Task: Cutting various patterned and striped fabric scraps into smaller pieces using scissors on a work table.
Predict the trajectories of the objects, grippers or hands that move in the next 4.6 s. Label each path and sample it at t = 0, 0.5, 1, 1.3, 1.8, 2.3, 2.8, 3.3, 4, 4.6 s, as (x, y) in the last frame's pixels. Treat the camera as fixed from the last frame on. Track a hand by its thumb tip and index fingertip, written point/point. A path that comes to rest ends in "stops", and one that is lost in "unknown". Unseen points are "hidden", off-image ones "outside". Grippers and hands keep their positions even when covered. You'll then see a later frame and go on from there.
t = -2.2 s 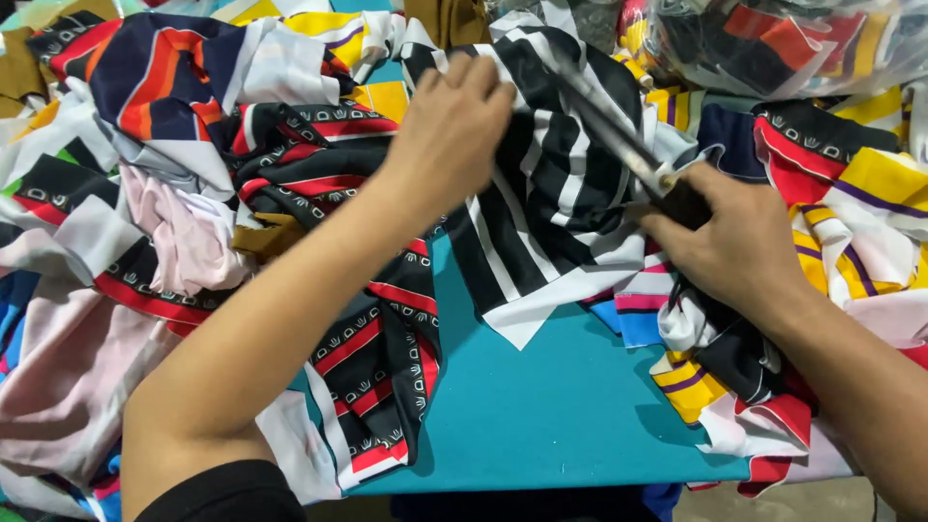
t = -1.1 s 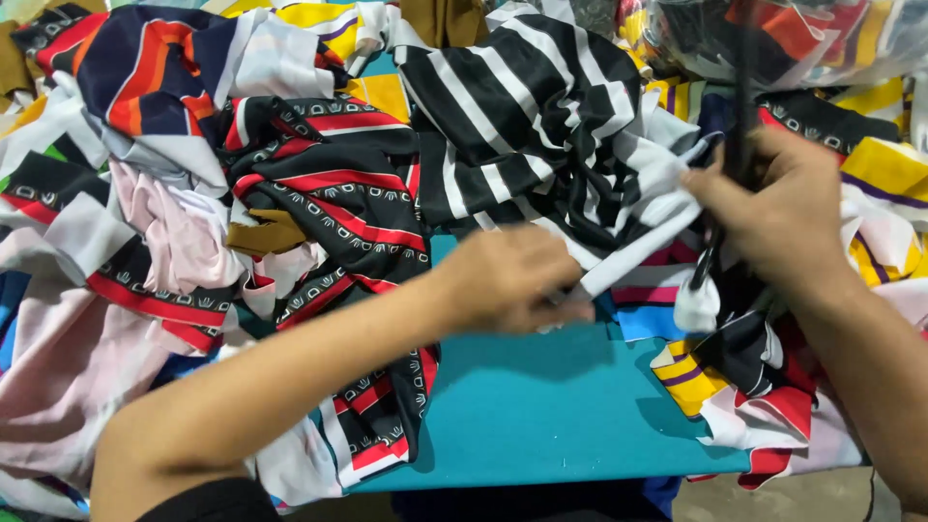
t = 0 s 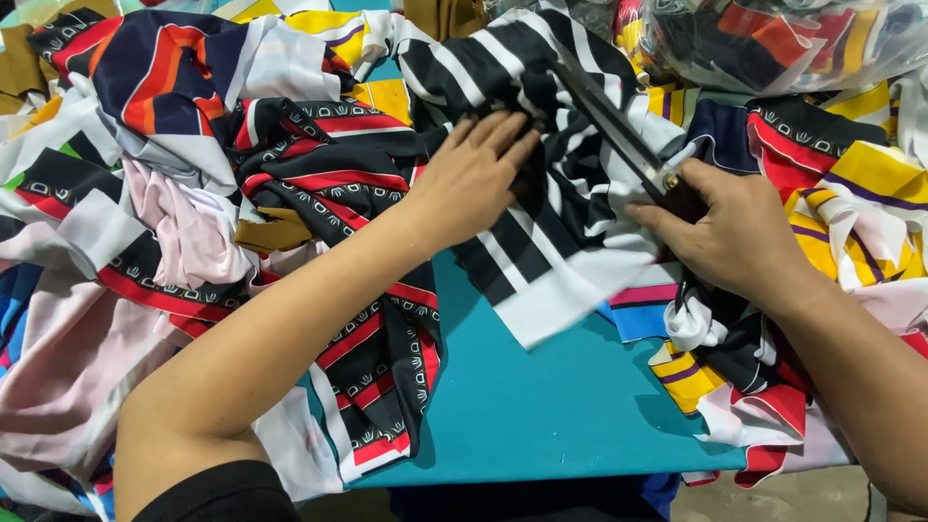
large black scissors: (655, 177) (604, 247) (557, 229) (547, 240) (534, 262) (514, 242) (508, 236) (514, 240) (518, 203) (578, 205)
black and white striped fabric: (544, 174) (522, 140) stops
white cloth strip: (687, 320) (674, 341) (625, 325) (608, 340) (584, 381) (568, 365) (563, 360) (567, 365) (595, 353) (660, 371)
left hand: (522, 192)/(539, 133) (596, 268)/(614, 234) (549, 225)/(565, 226) (606, 311)/(606, 300) (584, 280)/(599, 255) (569, 235)/(573, 243) (566, 233)/(567, 244) (568, 232)/(567, 245) (562, 185)/(558, 212) (636, 197)/(608, 255)
right hand: (631, 217)/(647, 195) (621, 269)/(634, 242) (621, 256)/(626, 236) (614, 264)/(614, 249) (612, 272)/(604, 277) (695, 280)/(729, 211) (741, 250)/(753, 189) (690, 257)/(635, 244) (588, 322)/(597, 215) (620, 345)/(614, 266)

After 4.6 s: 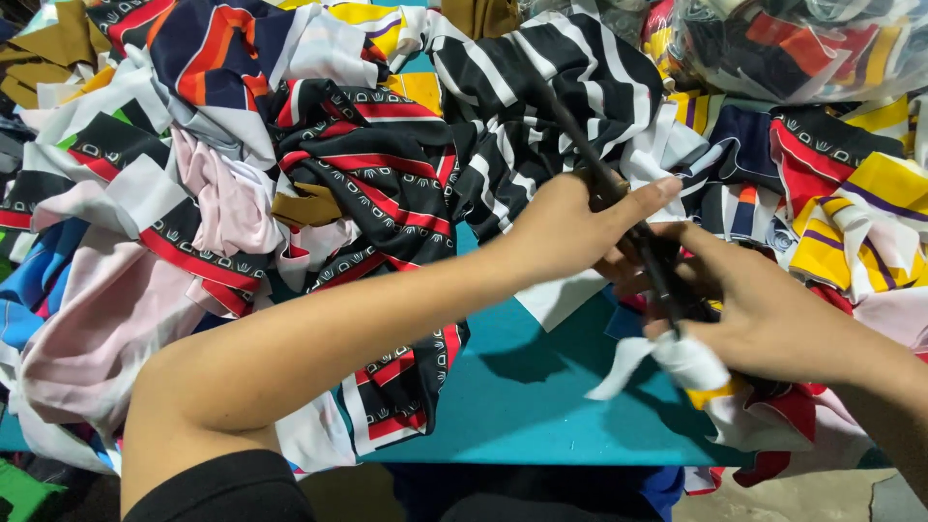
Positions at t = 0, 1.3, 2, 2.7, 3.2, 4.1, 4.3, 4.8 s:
large black scissors: (609, 196) (662, 194) (639, 179) (629, 178) (630, 207) (630, 187) (621, 198) (610, 192)
white cloth strip: (679, 361) (652, 260) (714, 309) (712, 321) (709, 330) (706, 320) (705, 318) (703, 313)
left hand: (670, 186)/(636, 244) (661, 256)/(674, 249) (676, 292)/(663, 300) (648, 296)/(663, 306) (673, 310)/(707, 310) (699, 293)/(712, 304) (667, 343)/(668, 327) (698, 315)/(695, 291)
right hand: (641, 333)/(637, 260) (643, 265)/(653, 215) (668, 234)/(659, 212) (692, 275)/(649, 212) (695, 278)/(646, 224) (716, 285)/(648, 211) (700, 288)/(640, 219) (728, 292)/(622, 246)

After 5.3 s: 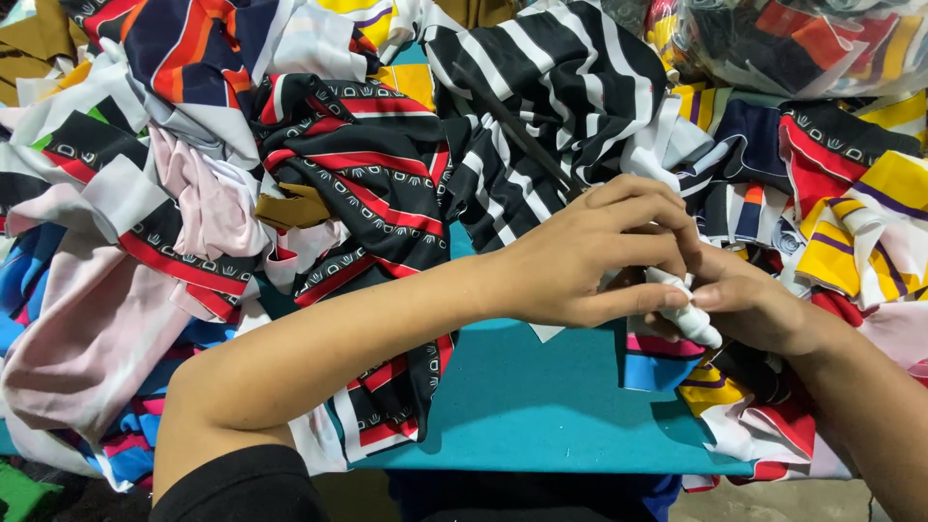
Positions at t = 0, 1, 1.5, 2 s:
large black scissors: (577, 191) (594, 205) (593, 202) (586, 199)
white cloth strip: (686, 310) (676, 332) (714, 323) (702, 326)
left hand: (678, 301)/(674, 287) (646, 344)/(704, 312) (667, 304)/(708, 313) (706, 302)/(686, 296)
right hand: (694, 300)/(649, 286) (695, 307)/(621, 217) (707, 308)/(627, 213) (702, 305)/(687, 304)

